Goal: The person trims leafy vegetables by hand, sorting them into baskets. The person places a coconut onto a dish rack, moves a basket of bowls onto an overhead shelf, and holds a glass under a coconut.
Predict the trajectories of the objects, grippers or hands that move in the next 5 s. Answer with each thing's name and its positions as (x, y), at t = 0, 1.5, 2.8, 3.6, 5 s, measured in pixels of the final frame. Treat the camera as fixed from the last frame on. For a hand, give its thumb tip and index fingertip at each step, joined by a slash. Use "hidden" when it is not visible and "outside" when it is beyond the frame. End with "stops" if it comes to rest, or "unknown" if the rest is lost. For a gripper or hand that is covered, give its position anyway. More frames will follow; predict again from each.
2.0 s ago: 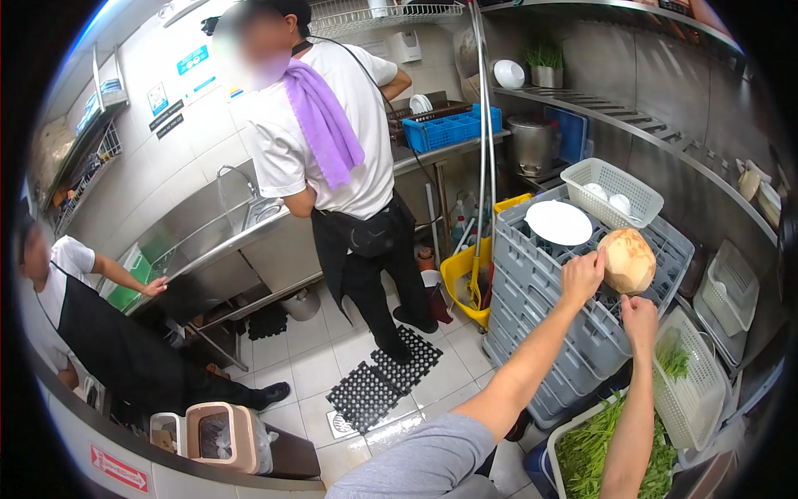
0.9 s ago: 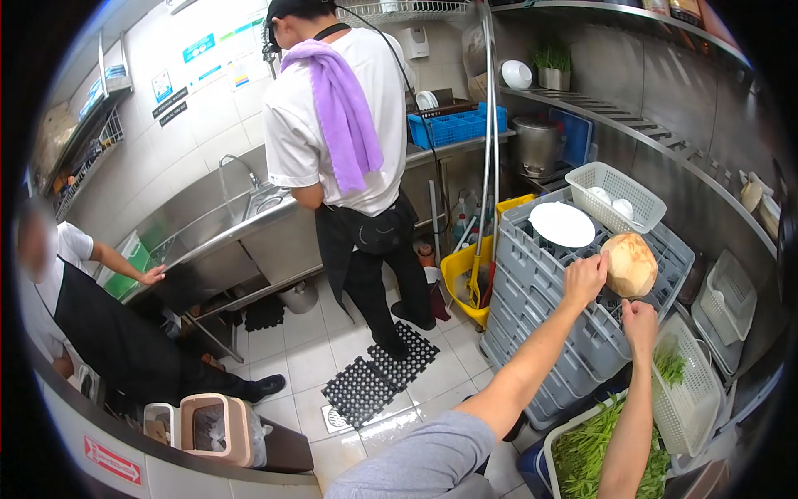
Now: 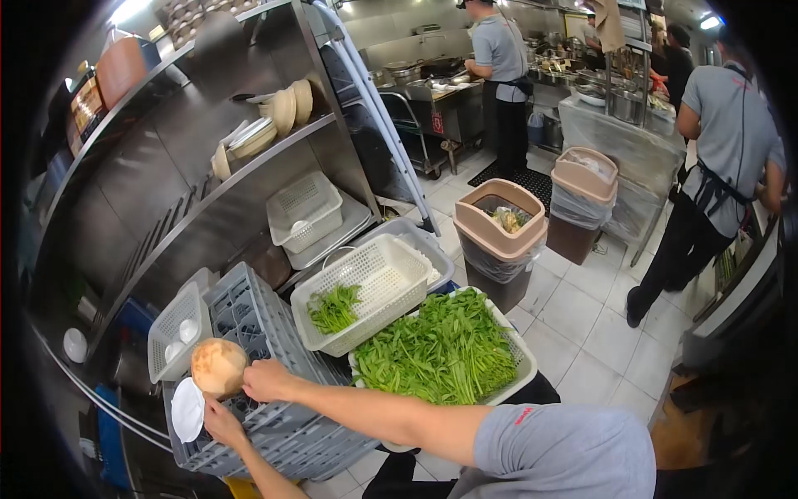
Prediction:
left hand: (205, 394)/(213, 399) (201, 399)/(217, 406) outside unknown
right hand: (245, 387)/(255, 385) (248, 396)/(262, 390) (242, 384)/(257, 381) (249, 397)/(262, 393) (252, 403)/(264, 399)

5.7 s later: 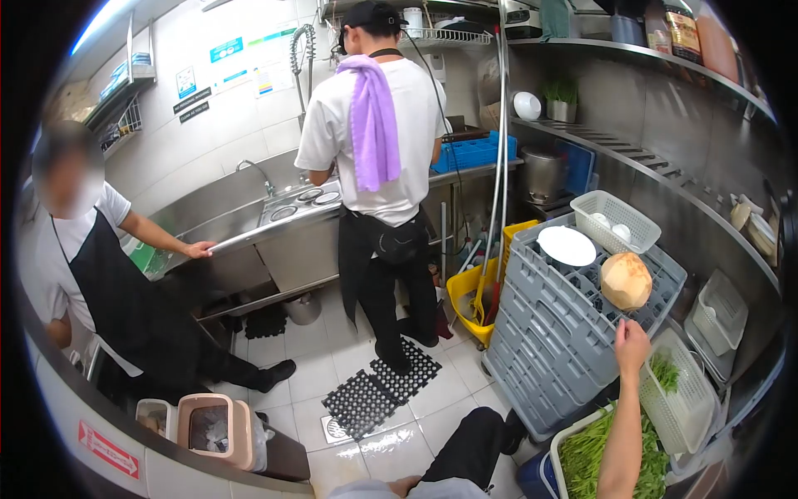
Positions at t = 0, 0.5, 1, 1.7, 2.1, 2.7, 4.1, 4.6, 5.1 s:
white plastic basket of bowls: (615, 223) (615, 223) (615, 223) (615, 223) (615, 223) (615, 223) (615, 223) (615, 223) (626, 209)
left hand: (426, 481)/(422, 482) (430, 472)/(432, 467) (426, 481)/(426, 478) (407, 263)/(396, 252) (398, 207)/(379, 195) (410, 197)/(394, 185) (511, 301)/(510, 291) (608, 245)/(610, 225) (616, 207)/(618, 201)
right hand: (623, 321)/(625, 331) (623, 322)/(626, 332) (621, 322)/(625, 333) (621, 324)/(625, 335) (623, 323)/(627, 337) (624, 324)/(627, 337) (634, 319)/(633, 325) (638, 310)/(645, 304) (637, 310)/(640, 305)

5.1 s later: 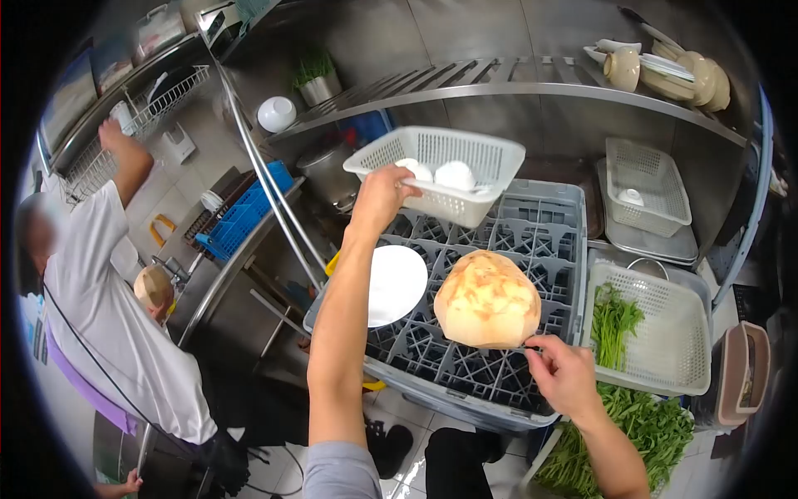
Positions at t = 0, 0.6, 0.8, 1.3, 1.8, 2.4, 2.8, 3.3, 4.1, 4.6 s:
white plastic basket of bowls: (435, 172) (402, 175) (396, 192) (397, 195) (421, 202) (425, 210) stops
clear drinking glass: hidden hidden hidden hidden (639, 194) (380, 342) (268, 333) (214, 282) (298, 285) (324, 288)
left hand: (410, 191)/(410, 178) (379, 203)/(380, 189) (381, 210)/(383, 200) (383, 212)/(382, 201) (413, 238)/(412, 225) (385, 381)/(366, 300) (284, 347)/(269, 319) (234, 280)/(214, 276) (324, 287)/(294, 284) (348, 295)/(309, 289)
right hand: (529, 356)/(531, 345) (502, 204)/(498, 189) (502, 213)/(490, 202) (502, 190)/(489, 163) (648, 218)/(649, 179) (351, 393)/(372, 295) (318, 397)/(282, 341) (365, 378)/(360, 356) (375, 379)/(370, 356) (376, 381)/(371, 356)

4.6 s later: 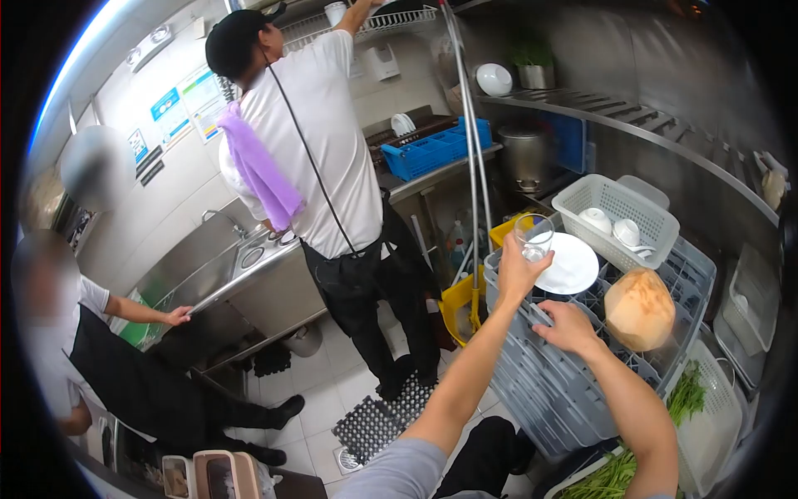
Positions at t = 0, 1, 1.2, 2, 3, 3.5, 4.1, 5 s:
clear drinking glass: (534, 238) (525, 233) (502, 233) hidden (440, 169) (447, 171) (460, 168) (538, 296)
left hand: (551, 253)/(520, 233) (540, 247)/(508, 229) (526, 238)/(495, 232) (438, 184)/(464, 182) (465, 172)/(434, 168) (467, 173)/(434, 165) (481, 174)/(447, 162) (547, 329)/(541, 258)

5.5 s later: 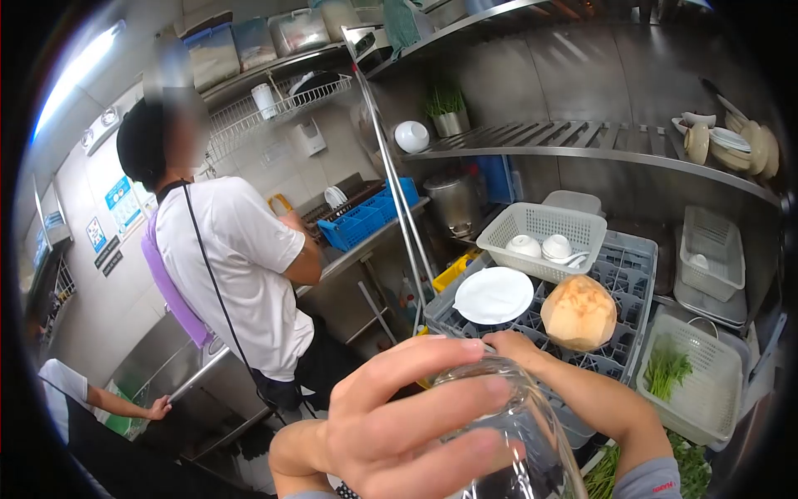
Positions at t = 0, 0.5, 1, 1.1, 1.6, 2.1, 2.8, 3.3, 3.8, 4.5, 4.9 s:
clear drinking glass: (509, 437) (497, 443) (465, 310) (467, 302) (474, 301) (388, 288) (349, 258) (331, 276) (322, 268) (320, 265) (317, 263)
left hand: (520, 437)/(502, 420) (515, 432)/(490, 375) (492, 341)/(457, 294) (494, 327)/(459, 289) (498, 312)/(464, 297) (415, 293)/(384, 284) (366, 261)/(338, 257) (351, 273)/(324, 275) (341, 271)/(312, 267) (340, 269)/(312, 263) (334, 264)/(306, 256)

